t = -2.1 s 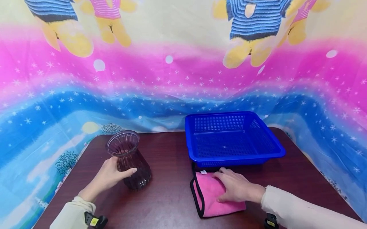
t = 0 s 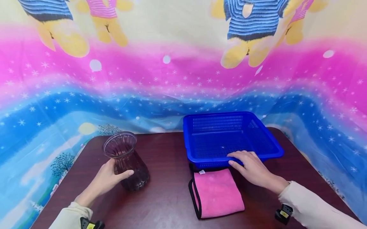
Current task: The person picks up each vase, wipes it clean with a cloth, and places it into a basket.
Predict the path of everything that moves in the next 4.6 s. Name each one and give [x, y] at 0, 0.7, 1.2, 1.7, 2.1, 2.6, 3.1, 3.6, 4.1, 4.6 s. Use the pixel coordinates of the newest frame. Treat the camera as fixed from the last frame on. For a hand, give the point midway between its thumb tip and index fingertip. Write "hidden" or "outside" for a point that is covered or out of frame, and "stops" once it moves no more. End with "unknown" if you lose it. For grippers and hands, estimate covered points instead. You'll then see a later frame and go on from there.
purple glass vase: [128, 163] [127, 163] [129, 162] [133, 151] [136, 142] [148, 133] [159, 123] [173, 114] [197, 112] [213, 116]
left hand: [130, 165] [132, 165] [132, 162] [137, 151] [141, 142] [152, 134] [164, 124] [179, 116] [198, 115] [214, 119]

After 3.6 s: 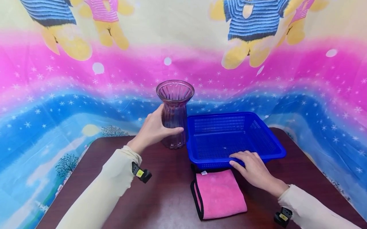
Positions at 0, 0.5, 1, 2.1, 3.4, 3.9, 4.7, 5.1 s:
purple glass vase: [174, 115] [198, 113] [214, 117] [226, 132] [226, 140] [226, 142] [226, 146] [226, 145]
left hand: [179, 117] [199, 116] [215, 120] [225, 137] [226, 144] [224, 147] [226, 150] [228, 148]

